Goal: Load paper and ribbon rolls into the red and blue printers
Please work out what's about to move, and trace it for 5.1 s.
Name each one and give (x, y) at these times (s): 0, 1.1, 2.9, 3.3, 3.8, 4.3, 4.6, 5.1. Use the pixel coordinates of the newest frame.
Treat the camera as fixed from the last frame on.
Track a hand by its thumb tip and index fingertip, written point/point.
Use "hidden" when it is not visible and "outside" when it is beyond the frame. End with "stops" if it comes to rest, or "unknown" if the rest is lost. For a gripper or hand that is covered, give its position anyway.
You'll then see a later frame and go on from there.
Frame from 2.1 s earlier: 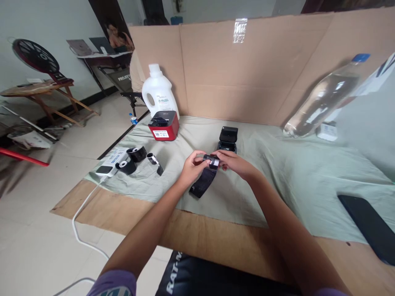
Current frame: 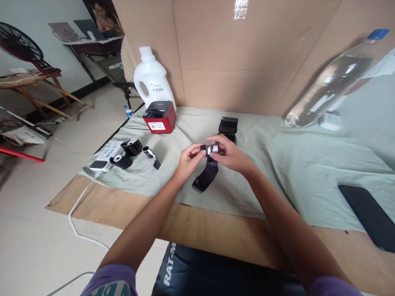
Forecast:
thin black ribbon roll: (210, 150) (215, 142) (225, 140) (226, 138) (220, 136) (225, 131) (232, 131) (227, 135)
left hand: (206, 151)/(205, 147) (215, 161)/(209, 144) unknown
right hand: (212, 153)/(206, 143) (221, 140)/(222, 138) (230, 137)/(225, 130) (235, 133)/(228, 127) (225, 140)/(222, 131) (234, 132)/(231, 122) (237, 133)/(233, 125) (233, 134)/(225, 130)

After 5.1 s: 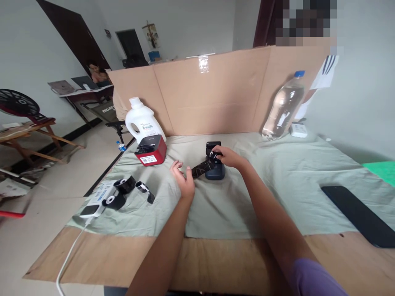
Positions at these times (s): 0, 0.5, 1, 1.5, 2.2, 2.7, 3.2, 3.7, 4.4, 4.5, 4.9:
dark blue portable printer: (214, 165) (214, 165) (215, 165) (213, 169) (216, 168) (216, 167) (216, 167) (215, 167) (216, 168) (214, 168) (238, 148)
thin black ribbon roll: (214, 156) (210, 162) (214, 173) (216, 177) (215, 178) (216, 177) (216, 178) (215, 177) (215, 177) (214, 177) (242, 156)
left hand: (189, 167)/(186, 163) (203, 170)/(202, 165) (212, 176)/(211, 169) (213, 177)/(212, 168) (204, 172)/(204, 166) (206, 178)/(207, 162) (210, 181)/(207, 161) (210, 181)/(207, 161) (209, 181)/(207, 161) (210, 181)/(207, 161) (234, 158)/(234, 142)
right hand: (218, 156)/(211, 152) (215, 158)/(209, 157) (218, 149)/(216, 146) (218, 159)/(217, 152) (217, 160)/(219, 154) (217, 161)/(219, 154) (217, 161)/(219, 154) (216, 161)/(219, 154) (216, 161)/(219, 157) (215, 161)/(218, 159) (241, 137)/(239, 140)

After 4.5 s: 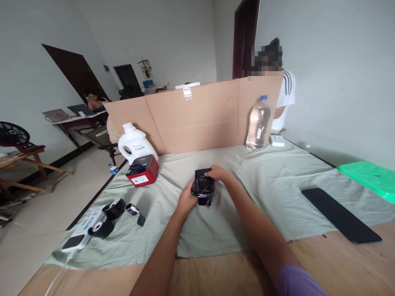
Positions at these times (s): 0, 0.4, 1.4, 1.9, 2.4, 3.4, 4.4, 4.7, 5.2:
dark blue portable printer: (204, 183) (222, 162) (253, 158) stops
red printer with black lid: (143, 171) (143, 171) (143, 171) (143, 169) (143, 170) (199, 185) (199, 188) (198, 189) (195, 192)
thin black ribbon roll: (204, 192) (228, 169) (256, 162) (251, 160) (251, 160) hidden hidden hidden hidden
left hand: (200, 196)/(196, 176) (222, 171)/(219, 156) (216, 161)/(213, 151) (135, 167)/(126, 166) (135, 174)/(134, 170) (192, 196)/(191, 185) (188, 191)/(190, 185) (185, 184)/(189, 188) (186, 188)/(191, 184)
right hand: (204, 175)/(207, 173) (225, 151)/(224, 154) (257, 143)/(259, 142) (151, 174)/(155, 162) (139, 180)/(152, 157) (199, 199)/(210, 168) (202, 199)/(211, 177) (202, 198)/(211, 177) (203, 198)/(213, 171)

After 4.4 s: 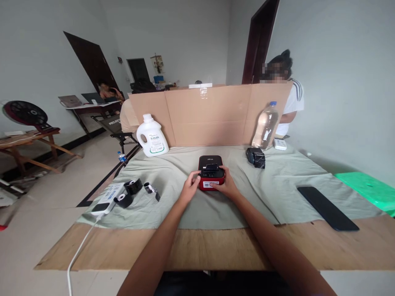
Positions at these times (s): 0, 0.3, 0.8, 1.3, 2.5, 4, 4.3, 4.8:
red printer with black lid: (211, 173) (212, 173) (210, 174) (209, 175) (202, 168) stops
white roll wrapped in black ribbon: hidden hidden hidden (210, 173) (202, 162) (182, 170) (179, 167) (184, 169)
left hand: (200, 176)/(201, 173) (198, 170)/(199, 175) (198, 174)/(201, 172) (198, 174)/(201, 172) (187, 171)/(192, 169) (183, 173)/(178, 163) (185, 169)/(174, 159) (187, 172)/(187, 163)
right hand: (211, 184)/(219, 168) (211, 184)/(219, 168) (211, 184)/(222, 163) (213, 184)/(220, 164) (207, 156)/(204, 156) (184, 173)/(177, 165) (192, 165)/(189, 157) (194, 166)/(197, 170)

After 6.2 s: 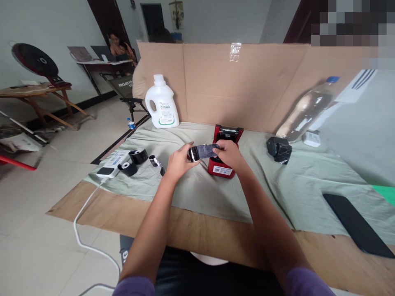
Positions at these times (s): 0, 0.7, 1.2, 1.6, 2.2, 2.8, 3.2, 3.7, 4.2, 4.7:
white roll wrapped in black ribbon: (193, 154) (193, 155) (193, 153) (192, 152) (210, 164) (226, 186) (219, 188) (219, 188) (223, 200) (222, 203)
left hand: (199, 161)/(195, 146) (196, 162)/(194, 149) (200, 159)/(194, 148) (202, 158)/(193, 143) (216, 173)/(213, 155) (222, 193)/(223, 181) (220, 197)/(218, 184) (223, 201)/(221, 186) (226, 215)/(224, 203) (224, 217)/(219, 203)
right hand: (215, 149)/(216, 152) (210, 151)/(214, 155) (213, 152)/(209, 148) (220, 150)/(216, 145) (228, 164)/(227, 162) (239, 184)/(236, 185) (228, 189)/(221, 181) (226, 188)/(221, 186) (231, 200)/(226, 200) (230, 199)/(225, 202)

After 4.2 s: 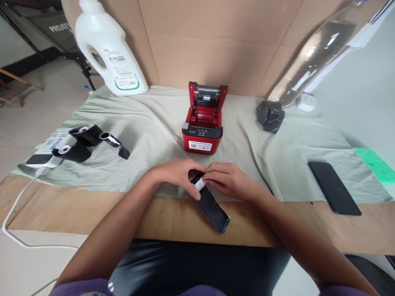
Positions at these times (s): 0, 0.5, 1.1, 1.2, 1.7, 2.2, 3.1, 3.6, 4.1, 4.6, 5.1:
white roll wrapped in black ribbon: (198, 182) (197, 186) (198, 184) (198, 185) (197, 189) (197, 187) (196, 187) (197, 186) (196, 188) (197, 184) (197, 171)
left hand: (201, 201)/(201, 184) (198, 203)/(195, 185) (198, 202)/(198, 186) (198, 203)/(196, 186) (193, 205)/(191, 185) (193, 205)/(195, 187) (192, 202)/(192, 187) (191, 202)/(194, 187) unknown
right hand: (208, 182)/(202, 182) (207, 181)/(201, 184) (209, 180)/(202, 183) (209, 181)/(202, 184) (202, 183)/(201, 186) (205, 184)/(202, 188) (201, 181)/(198, 184) (204, 182)/(202, 186) (200, 182)/(200, 183) (206, 182)/(201, 185) (205, 172)/(205, 171)

